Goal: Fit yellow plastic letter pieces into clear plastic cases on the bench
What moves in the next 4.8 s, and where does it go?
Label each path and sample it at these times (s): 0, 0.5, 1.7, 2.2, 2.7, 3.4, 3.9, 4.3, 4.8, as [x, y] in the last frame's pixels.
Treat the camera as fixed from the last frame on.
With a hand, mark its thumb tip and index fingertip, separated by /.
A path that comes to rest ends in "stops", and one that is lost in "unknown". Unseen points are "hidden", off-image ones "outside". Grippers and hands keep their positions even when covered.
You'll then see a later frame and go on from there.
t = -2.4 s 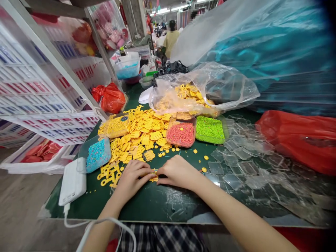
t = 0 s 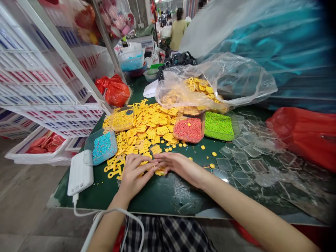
clear plastic cover: hidden hidden [225, 166] [178, 156] [162, 157] [163, 158] [164, 162] [160, 168] [161, 169]
left hand: [155, 167]/[158, 165] [153, 173]/[155, 160] [149, 161]/[152, 159] [157, 158]/[159, 151] [161, 161]/[165, 154] [161, 155]/[162, 151] [164, 162]/[168, 156] [162, 179]/[162, 165] [162, 178]/[162, 165]
right hand: [163, 154]/[150, 159] [179, 155]/[162, 157] [220, 169]/[222, 161] [183, 157]/[180, 159] [165, 163]/[161, 164] [163, 166]/[163, 156] [167, 165]/[167, 167] [165, 169]/[168, 172] [163, 177]/[165, 165]

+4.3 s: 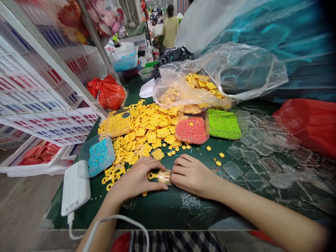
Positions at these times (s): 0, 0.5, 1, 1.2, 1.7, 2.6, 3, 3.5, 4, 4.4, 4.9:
yellow ridged plastic piece with ring handle: [163, 177] [164, 177] [164, 177] [164, 176] [165, 177] [167, 170] [191, 93] hidden hidden hidden hidden
clear plastic cover: [164, 177] [165, 176] [165, 176] [165, 175] [165, 176] [165, 172] [191, 93] hidden hidden hidden hidden
left hand: [168, 189]/[166, 173] [167, 188]/[166, 172] [167, 185]/[166, 171] [166, 184]/[165, 170] [162, 182]/[164, 170] [168, 183]/[166, 166] [150, 161]/[148, 142] [135, 145]/[138, 142] [140, 148]/[143, 146] [156, 163]/[159, 157] [156, 165]/[159, 159]
right hand: [170, 179]/[174, 181] [168, 187]/[170, 172] [168, 184]/[170, 173] [169, 181]/[169, 172] [169, 183]/[168, 173] [162, 173]/[166, 171] [182, 88]/[187, 101] [181, 137]/[178, 130] [172, 163]/[170, 165] [169, 168]/[167, 170] [169, 169]/[167, 172]

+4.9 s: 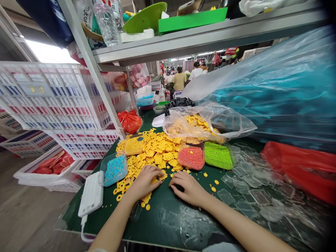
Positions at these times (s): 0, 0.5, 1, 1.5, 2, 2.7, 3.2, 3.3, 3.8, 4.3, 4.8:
left hand: [161, 182]/[164, 177] [163, 182]/[164, 180] [162, 180]/[163, 180] [162, 178]/[164, 179] [162, 177]/[164, 178] [169, 189]/[172, 188] [162, 176]/[165, 176] [161, 173]/[163, 173] [159, 172]/[160, 172] [159, 170]/[161, 170] [142, 156]/[142, 156]
right hand: [172, 186]/[170, 189] [173, 186]/[172, 190] [172, 191]/[169, 193] [177, 177]/[175, 178] [176, 178]/[174, 180] [173, 189]/[172, 193] [176, 185]/[174, 187] [176, 184]/[175, 185] [178, 179]/[175, 179] [179, 179]/[174, 171] [179, 181]/[176, 177]

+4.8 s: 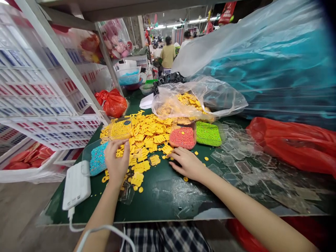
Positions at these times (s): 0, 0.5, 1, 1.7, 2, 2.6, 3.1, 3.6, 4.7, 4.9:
left hand: [128, 142]/[129, 142] [119, 141]/[109, 135] [124, 150]/[125, 145] [125, 155]/[125, 148] [127, 150]/[123, 139] [151, 162]/[157, 159] [160, 168]/[166, 164] [163, 168]/[164, 164] [103, 162]/[100, 164] [104, 156]/[101, 160]
right hand: [170, 162]/[168, 159] [172, 161]/[170, 157] [173, 158]/[174, 158] [175, 155]/[177, 155] [175, 153]/[173, 154] [164, 175]/[162, 169] [163, 178]/[164, 167] [165, 176]/[163, 170] [166, 178]/[163, 173] [166, 178]/[163, 173]

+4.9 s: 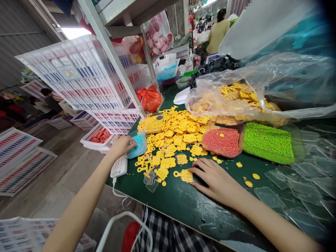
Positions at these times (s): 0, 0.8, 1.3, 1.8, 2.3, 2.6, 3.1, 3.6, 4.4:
left hand: [138, 144]/[136, 146] [188, 169]/[189, 170] [187, 164]/[191, 163] [184, 160]/[185, 160] [145, 132]/[142, 134] [206, 127]/[202, 130] [229, 141]/[225, 140] [195, 159]/[193, 158] [191, 172]/[192, 171]

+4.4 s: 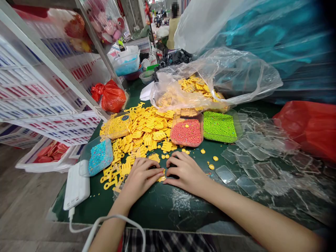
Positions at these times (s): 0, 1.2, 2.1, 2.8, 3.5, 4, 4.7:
left hand: [163, 174]/[164, 172] [159, 172]/[161, 169] [155, 176]/[155, 175] [153, 175]/[153, 177] [148, 173]/[148, 176] [149, 173]/[148, 176] [146, 172]/[145, 178]
right hand: [162, 183]/[166, 177] [162, 183]/[162, 176] [167, 163]/[167, 166] [175, 152]/[175, 155] [166, 164]/[168, 168] stops

